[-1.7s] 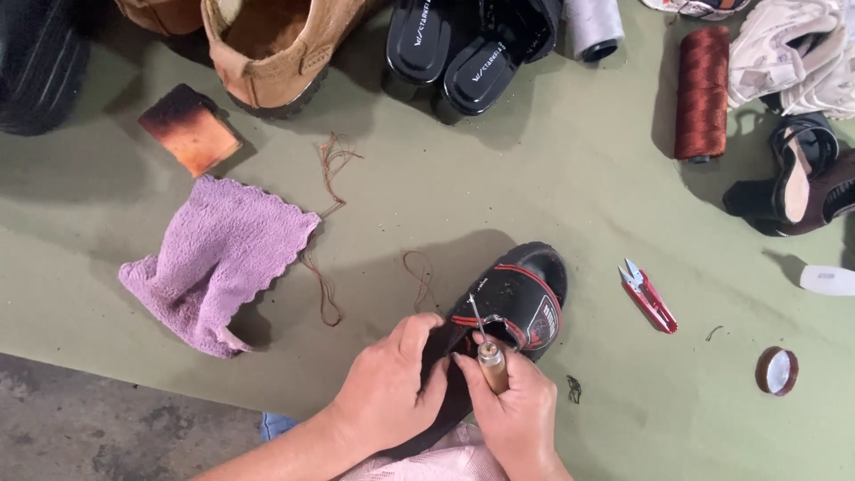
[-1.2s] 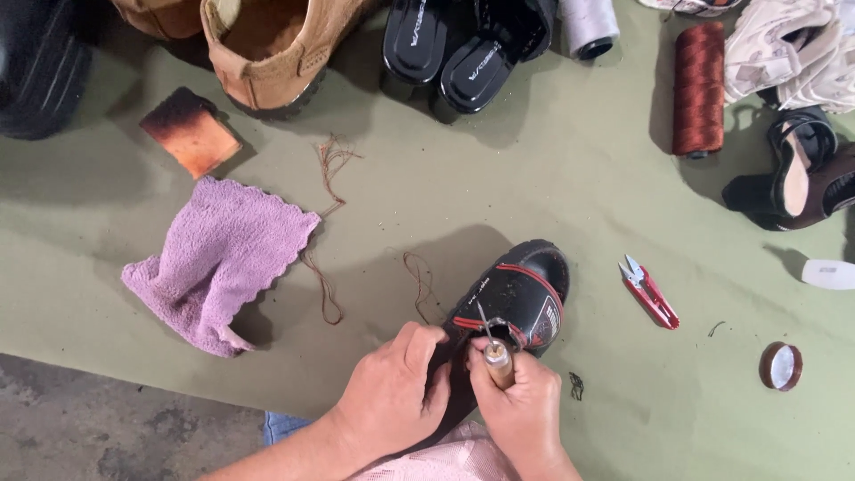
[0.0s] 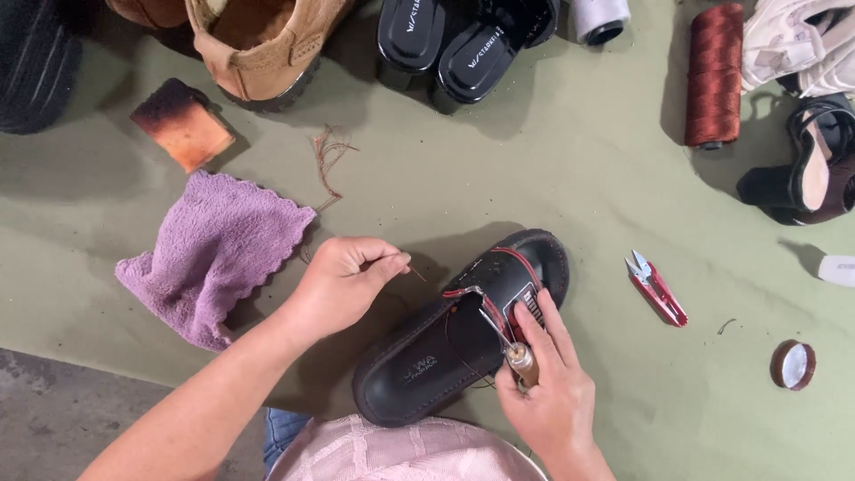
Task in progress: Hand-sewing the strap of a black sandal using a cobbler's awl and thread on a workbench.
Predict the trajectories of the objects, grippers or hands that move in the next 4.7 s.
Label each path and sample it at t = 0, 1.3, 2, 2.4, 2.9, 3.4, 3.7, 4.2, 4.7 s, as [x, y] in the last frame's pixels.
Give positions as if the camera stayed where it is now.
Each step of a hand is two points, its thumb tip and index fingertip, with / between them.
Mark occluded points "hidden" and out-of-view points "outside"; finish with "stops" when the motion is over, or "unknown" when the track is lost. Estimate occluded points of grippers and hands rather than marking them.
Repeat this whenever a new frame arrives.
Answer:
wooden-handled cobbler's awl: [518, 357] [515, 355] [514, 353] [509, 353] [510, 352] [508, 353] [509, 353] [516, 380] [496, 378]
long brown sewing thread: [418, 275] [384, 248] [395, 228] [385, 216] [376, 234] [367, 241] [374, 232] stops
left hand: [404, 258]/[409, 273] [335, 182]/[332, 164] [449, 301]/[447, 297] [424, 258]/[421, 272] [300, 140]/[288, 122] [434, 299]/[424, 305] [445, 288]/[436, 305] [428, 286]/[427, 298] [427, 284]/[425, 297]
right hand: [516, 363]/[519, 310] [503, 359]/[514, 310] [496, 354]/[518, 304] [513, 364]/[512, 305] [511, 363]/[512, 306] [508, 362]/[510, 305] [503, 357]/[512, 305] [512, 405]/[522, 363] [507, 400]/[503, 364]

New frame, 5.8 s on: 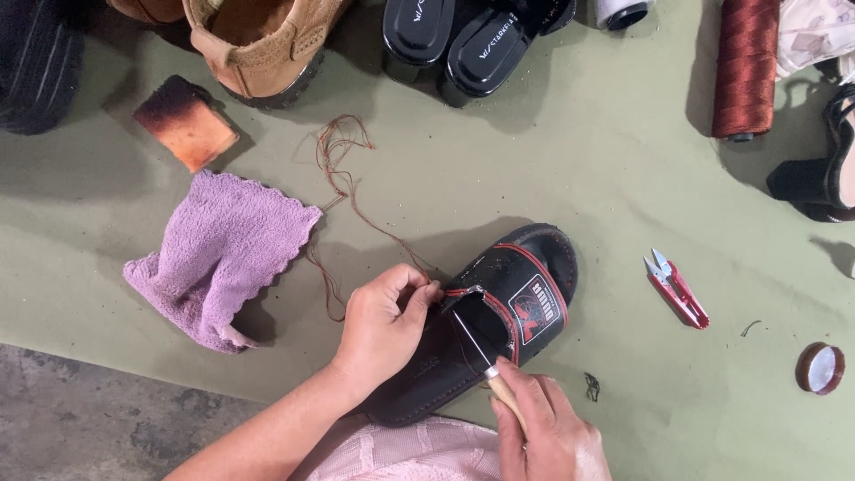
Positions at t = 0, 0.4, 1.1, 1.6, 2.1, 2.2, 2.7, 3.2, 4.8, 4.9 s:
black slide sandal with red trim: [474, 325] [479, 310] [488, 317] [487, 318] [485, 320] [486, 320] [486, 320] [493, 323] [497, 329] [495, 334]
wooden-handled cobbler's awl: [494, 377] [488, 359] [541, 354] [576, 350] [593, 355] stops
long brown sewing thread: [379, 231] [381, 229] [388, 245] [389, 240] [442, 284] [444, 286] [442, 286] [443, 287] [476, 314] [479, 312]
left hand: [431, 286]/[428, 300] [428, 287]/[428, 294] [423, 306]/[428, 307] [432, 298]/[426, 307] [438, 292]/[430, 307] [438, 295]/[433, 307] [424, 308]/[432, 298] [422, 314]/[431, 302] [472, 314]/[482, 312] [480, 319]/[485, 319]
right hand: [502, 402]/[502, 361] [491, 386]/[493, 347] unknown

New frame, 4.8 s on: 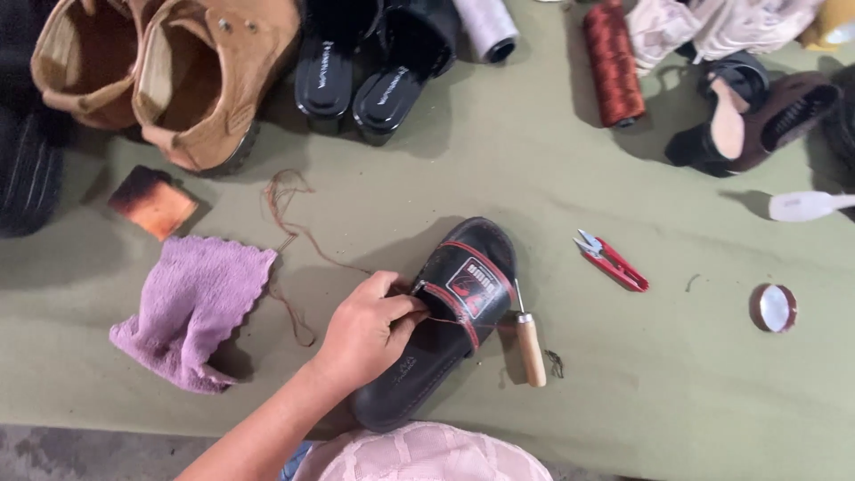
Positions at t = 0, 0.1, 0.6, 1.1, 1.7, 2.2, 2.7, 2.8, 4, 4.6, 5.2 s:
black slide sandal with red trim: [441, 321] [437, 323] [441, 333] [432, 347] [444, 319] [459, 316] [431, 314] [432, 314] [440, 307] [440, 307] [438, 299]
wooden-handled cobbler's awl: [528, 334] [528, 334] [528, 334] [528, 334] [547, 350] [592, 420] [488, 411] [483, 409] [469, 410] [459, 408] [442, 396]
long brown sewing thread: [434, 318] [436, 315] [545, 289] [499, 268] [496, 259] [520, 261] [520, 261] [520, 261] [518, 254] [520, 253] [440, 344]
left hand: [416, 312]/[426, 309] [421, 313]/[426, 312] [456, 321]/[459, 325] [425, 360]/[412, 359] [417, 315]/[413, 321] [458, 357]/[464, 350] [427, 360]/[413, 360] [428, 360]/[417, 362] [431, 352]/[411, 354] [432, 350]/[413, 350] [438, 343]/[418, 352]

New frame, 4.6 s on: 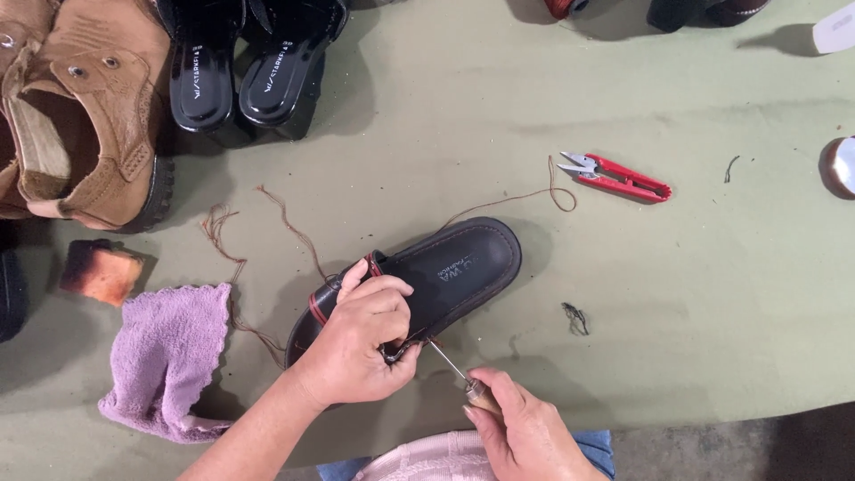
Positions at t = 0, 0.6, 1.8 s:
wooden-handled cobbler's awl: [477, 393] [455, 385] [450, 369]
long brown sewing thread: [484, 204] [428, 331] [419, 330]
left hand: [412, 342]/[385, 349] [410, 334]/[392, 349] [391, 320]/[386, 340]
right hand: [475, 411]/[475, 376] [447, 399]/[453, 370] [440, 387]/[445, 362]

